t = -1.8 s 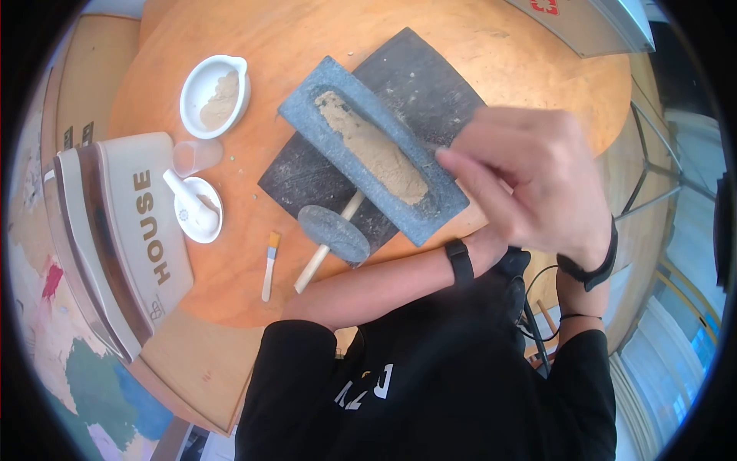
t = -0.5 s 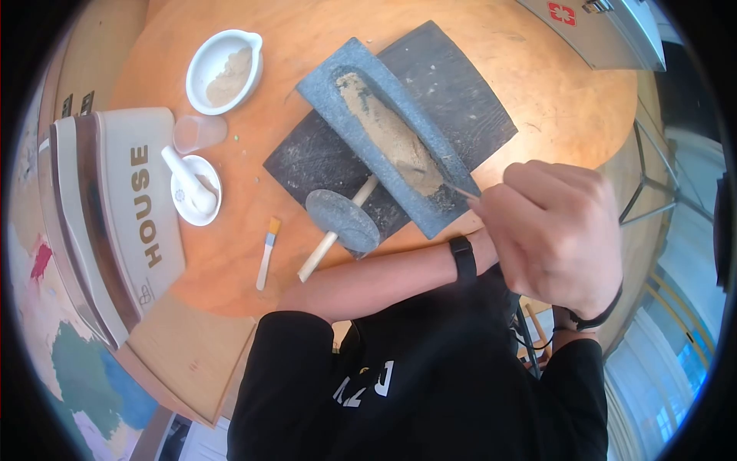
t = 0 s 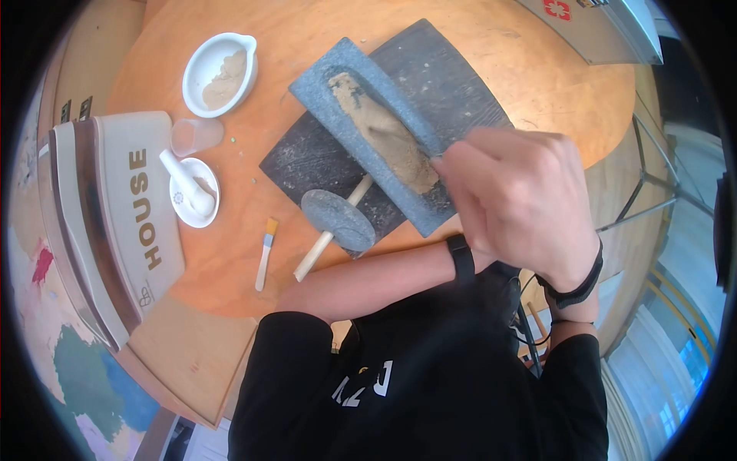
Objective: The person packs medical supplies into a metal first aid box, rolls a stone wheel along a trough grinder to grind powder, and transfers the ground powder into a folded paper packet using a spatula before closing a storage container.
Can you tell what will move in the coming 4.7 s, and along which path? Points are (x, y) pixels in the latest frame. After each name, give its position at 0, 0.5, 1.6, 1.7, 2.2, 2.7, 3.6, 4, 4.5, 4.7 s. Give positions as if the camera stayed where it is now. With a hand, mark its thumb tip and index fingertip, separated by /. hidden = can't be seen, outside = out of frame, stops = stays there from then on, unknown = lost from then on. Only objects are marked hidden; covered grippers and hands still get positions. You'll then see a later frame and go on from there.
thin metal spatula: (415, 151) (419, 134) (433, 161) (428, 164) (424, 153) (437, 170) (437, 173) (436, 170) (441, 188) (443, 187)
right hand: (463, 168)/(489, 182) (461, 161)/(487, 175) (469, 187)/(492, 204) (463, 190)/(487, 206) (466, 183)/(489, 198) (476, 198)/(501, 211) (473, 198)/(498, 217) (474, 195)/(499, 214) (483, 207)/(502, 227) (481, 208)/(498, 227)

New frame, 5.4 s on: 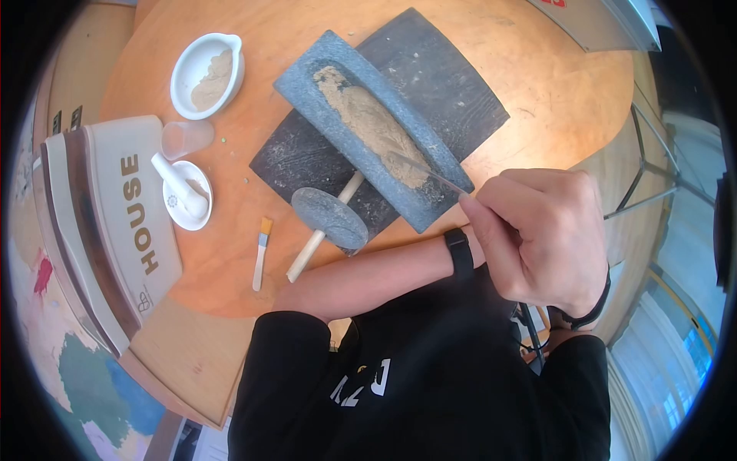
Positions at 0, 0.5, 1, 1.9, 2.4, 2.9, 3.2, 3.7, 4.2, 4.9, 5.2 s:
thin metal spatula: (441, 180) (438, 184) (439, 189) (469, 75) (430, 31) (446, 150) (437, 169) (444, 197) (415, 143) (396, 151) (411, 139)
right hand: (484, 206)/(498, 221) (480, 207)/(491, 219) (484, 212)/(492, 222) (505, 87)/(512, 138) (453, 46)/(469, 66) (480, 172)/(508, 185) (481, 191)/(507, 210) (479, 216)/(503, 234) (463, 181)/(478, 193) (443, 189)/(461, 199) (454, 182)/(470, 192)

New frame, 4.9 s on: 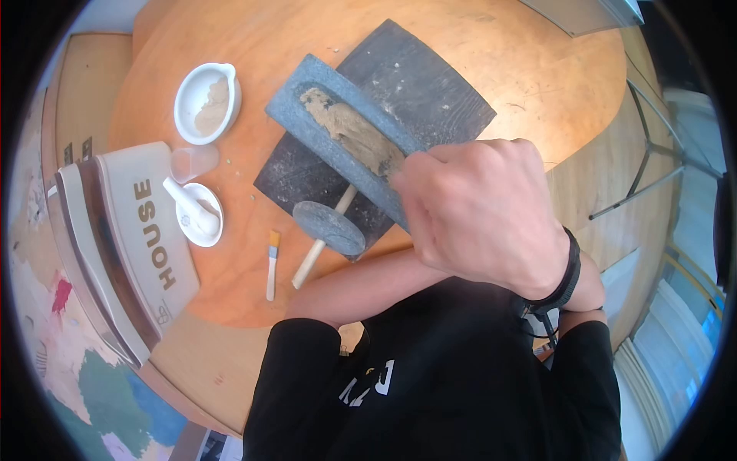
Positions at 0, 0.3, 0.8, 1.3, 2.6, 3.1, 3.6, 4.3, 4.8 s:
thin metal spatula: (380, 160) (392, 148) (394, 162) (393, 159) (388, 152) (388, 148) (386, 144) (401, 173) (413, 181)
right hand: (428, 192)/(445, 200) (437, 184)/(452, 192) (431, 185)/(448, 196) (428, 174)/(449, 189) (426, 173)/(453, 196) (423, 170)/(452, 190) (423, 173)/(448, 187) (435, 196)/(461, 218) (441, 203)/(467, 222)

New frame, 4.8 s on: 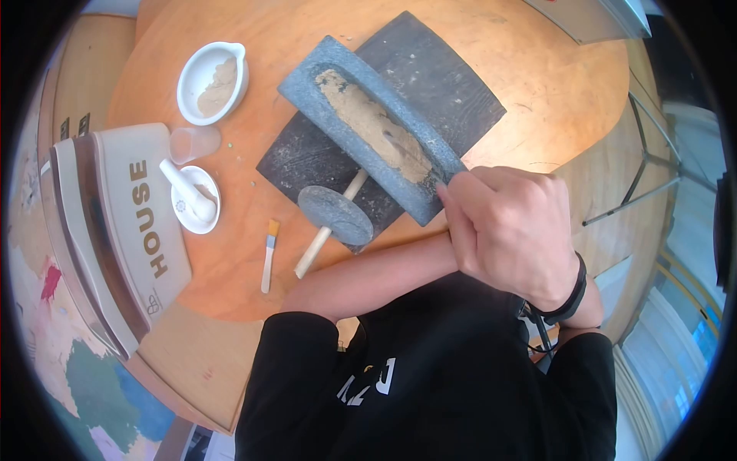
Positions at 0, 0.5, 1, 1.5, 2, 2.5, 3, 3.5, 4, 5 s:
thin metal spatula: (427, 171) (437, 172) (448, 172) (447, 196) (449, 200) (451, 206) (451, 194) (431, 179) (404, 147) (450, 85)
stone grinding wheel with wooden axle: (335, 216) (335, 216) (335, 216) (335, 216) (335, 216) (335, 216) (335, 216) (335, 216) (335, 216) (314, 225)
right hand: (454, 194)/(481, 213) (465, 199)/(488, 219) (478, 197)/(503, 224) (477, 221)/(495, 241) (478, 227)/(493, 247) (480, 233)/(490, 248) (480, 218)/(498, 238) (462, 202)/(484, 222) (447, 170)/(469, 184) (496, 100)/(516, 94)

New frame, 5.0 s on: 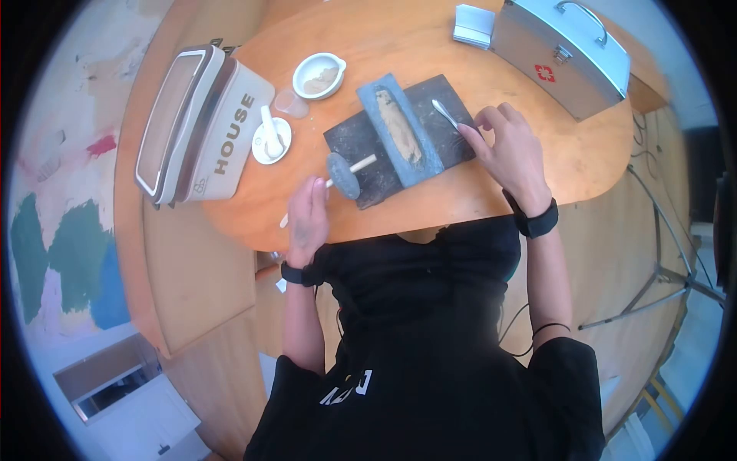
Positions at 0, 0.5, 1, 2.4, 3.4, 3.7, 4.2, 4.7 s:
thin metal spatula: (454, 122) (433, 105) stops
stone grinding wheel with wooden axle: (343, 175) (424, 178) (409, 145) (406, 148) (409, 151) (402, 126) (412, 153) (415, 147)
left hand: (320, 179)/(319, 198) (396, 174)/(390, 184) (382, 141)/(376, 159) (386, 156)/(371, 163) (390, 158)/(371, 174) (382, 131)/(364, 150) (390, 157)/(374, 171) (390, 148)/(374, 165)
right hand: (470, 127)/(487, 129) (437, 142)/(458, 160) (423, 107)/(441, 129) (422, 111)/(439, 134) (425, 110)/(445, 138) (418, 91)/(440, 115) (429, 114)/(451, 144) (431, 111)/(449, 133)

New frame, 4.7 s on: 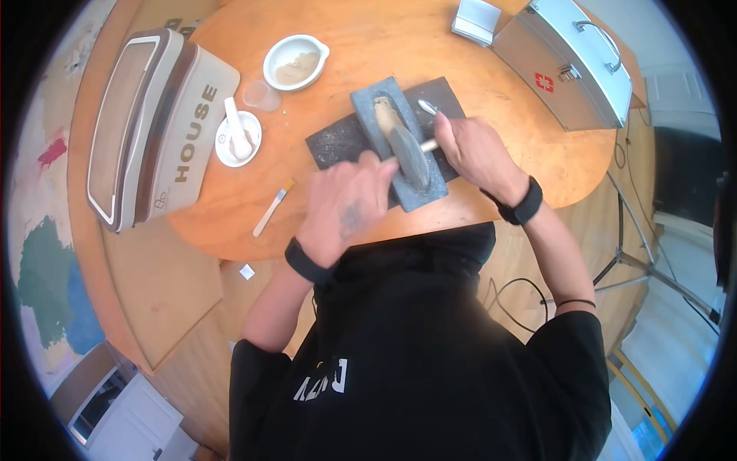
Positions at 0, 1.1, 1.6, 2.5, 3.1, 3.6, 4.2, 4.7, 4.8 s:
stone grinding wheel with wooden axle: (410, 157) (408, 154) (402, 140) (395, 127) (410, 151) (408, 149) (401, 135) (403, 137) (399, 123)
left hand: (388, 164)/(367, 179) (389, 165)/(364, 183) (382, 147)/(357, 168) (375, 145)/(355, 160) (389, 158)/(360, 177) (389, 158)/(362, 181) (382, 148)/(359, 170) (386, 150)/(361, 173) (385, 135)/(359, 160)
right hand: (434, 122)/(448, 144) (431, 118)/(450, 145) (424, 107)/(441, 127) (413, 91)/(433, 117) (434, 116)/(451, 143) (429, 113)/(448, 136) (422, 104)/(438, 119) (424, 103)/(442, 125) (418, 84)/(436, 108)

